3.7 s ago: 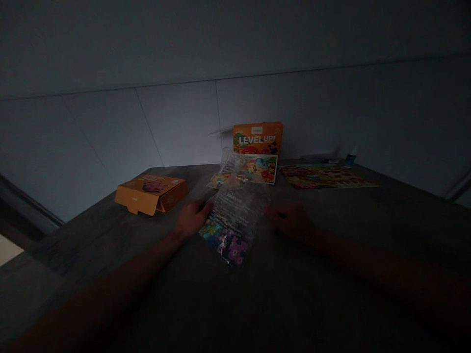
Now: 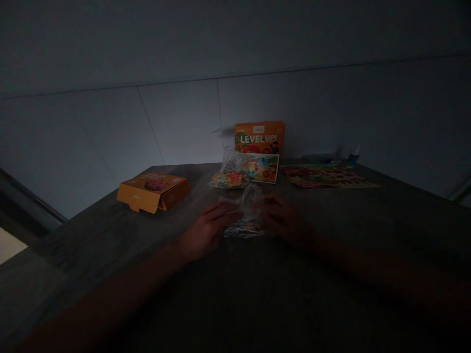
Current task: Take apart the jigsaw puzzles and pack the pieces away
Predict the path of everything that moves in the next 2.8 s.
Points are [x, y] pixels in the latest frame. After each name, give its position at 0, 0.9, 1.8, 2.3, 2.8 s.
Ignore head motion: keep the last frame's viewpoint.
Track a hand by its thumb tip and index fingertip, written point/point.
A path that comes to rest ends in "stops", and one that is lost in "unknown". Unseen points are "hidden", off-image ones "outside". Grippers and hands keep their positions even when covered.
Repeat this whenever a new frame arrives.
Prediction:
clear plastic bag of purple and blue puzzle pieces: [245, 216] [252, 199] [308, 178] [306, 176] hidden
left hand: [223, 220]/[241, 212] [225, 210]/[228, 203] [231, 227]/[231, 215] stops
right hand: [264, 214]/[253, 204] [268, 206]/[266, 190] [307, 187]/[302, 174] [296, 191]/[286, 183] unknown

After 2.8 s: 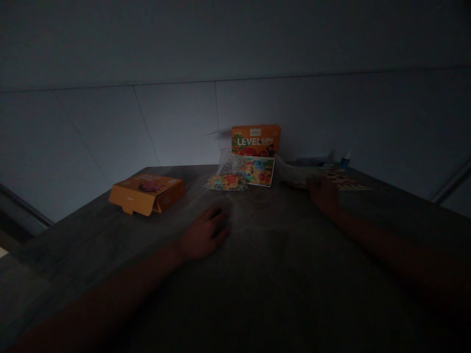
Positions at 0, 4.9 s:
orange cardboard box with hinged lid: [147, 194] [161, 194]
left hand: [227, 230]/[228, 217] [137, 165]/[134, 157]

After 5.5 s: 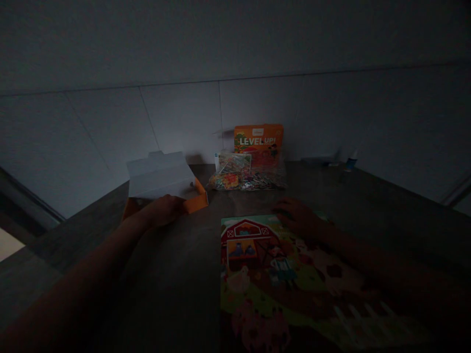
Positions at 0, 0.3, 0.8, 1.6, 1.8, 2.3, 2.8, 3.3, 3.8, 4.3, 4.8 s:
orange cardboard box with hinged lid: [163, 192] [181, 187] [249, 174] [251, 185] stops
stack of mint green and red puzzle pieces: hidden hidden hidden hidden hidden [237, 234] [239, 229] [240, 223] [239, 227] [238, 221] [239, 216]
left hand: [185, 214]/[187, 213] [188, 210]/[199, 202] [259, 198]/[262, 192] [234, 243]/[235, 224] [231, 247]/[226, 234] [232, 243]/[231, 231] [229, 225]/[232, 226] [226, 223]/[233, 220] [240, 241]/[238, 232] [231, 224]/[232, 224] [229, 224]/[230, 225]
right hand: [279, 215]/[272, 212] [279, 215]/[272, 211] [275, 219]/[269, 217] [243, 234]/[246, 225] [241, 235]/[242, 227] [247, 235]/[241, 227] [250, 226]/[246, 221] [247, 220]/[244, 217] [240, 223]/[243, 221] [246, 217]/[247, 217] [245, 218]/[248, 220]

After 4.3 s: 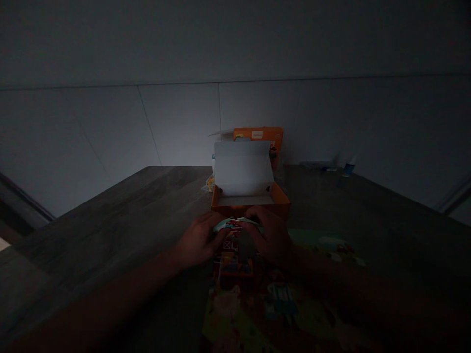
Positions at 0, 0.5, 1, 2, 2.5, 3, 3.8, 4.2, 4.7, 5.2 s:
farm jigsaw puzzle: [291, 294] [291, 294] [291, 294] [291, 294] [289, 291] [238, 297] [239, 300] stops
stack of mint green and red puzzle pieces: [235, 226] [236, 220] [233, 222] [230, 234] [226, 226] [223, 217] [226, 223] [225, 223] [228, 227] [225, 223]
left hand: [227, 229]/[228, 228] [225, 228]/[226, 229] [222, 227]/[227, 225] [231, 241]/[236, 235] [224, 230]/[231, 221] [222, 223]/[226, 214] [223, 226]/[232, 214] [223, 226]/[231, 214] [227, 229]/[236, 223] [223, 226]/[231, 214]
right hand: [243, 222]/[244, 221] [242, 222]/[246, 225] [239, 226]/[244, 231] [231, 245]/[239, 234] [298, 274]/[277, 229] [234, 264]/[239, 231] [237, 241]/[240, 234] [231, 238]/[241, 233] [238, 245]/[237, 237] [226, 262]/[231, 234]

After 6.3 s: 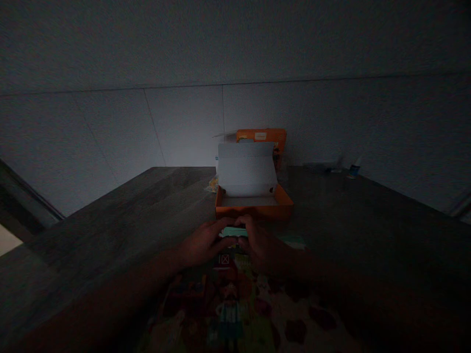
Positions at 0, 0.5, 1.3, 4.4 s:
farm jigsaw puzzle: [246, 303] [246, 304] [246, 316] [261, 324]
stack of mint green and red puzzle pieces: [233, 233] [230, 229] [230, 228] [224, 226]
left hand: [236, 240]/[240, 228] [228, 233]/[239, 221] [228, 233]/[239, 222] outside/[175, 343]
right hand: [240, 239]/[235, 226] [223, 272]/[234, 252] [224, 276]/[235, 259] [235, 248]/[245, 247]

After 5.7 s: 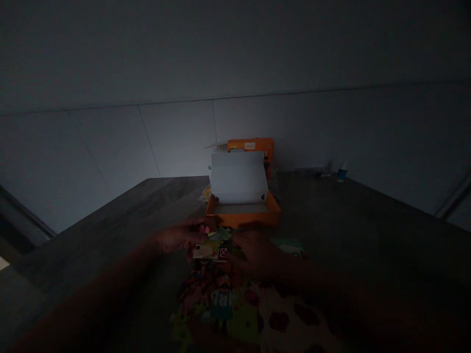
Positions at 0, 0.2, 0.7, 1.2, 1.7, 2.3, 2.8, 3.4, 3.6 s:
stack of mint green and red puzzle pieces: [220, 235] [220, 235] [220, 235] [220, 235] [223, 239] [224, 235] [221, 236] [211, 221] [209, 221]
pink and yellow puzzle pieces: [204, 242] [208, 210] [222, 202] [227, 211] stops
left hand: [209, 234]/[210, 228] [211, 213]/[208, 209] [223, 201]/[218, 192] [218, 243]/[217, 231] [216, 245]/[217, 232] [225, 248]/[225, 232] [219, 244]/[218, 230] [212, 227]/[200, 217] [213, 227]/[201, 216]
right hand: [226, 255]/[236, 252] [227, 256]/[235, 253] [225, 254]/[234, 251] [227, 251]/[237, 253] [231, 248]/[241, 253] [229, 247]/[238, 249] [237, 255]/[237, 254] [234, 241]/[238, 246] [235, 240]/[240, 248]

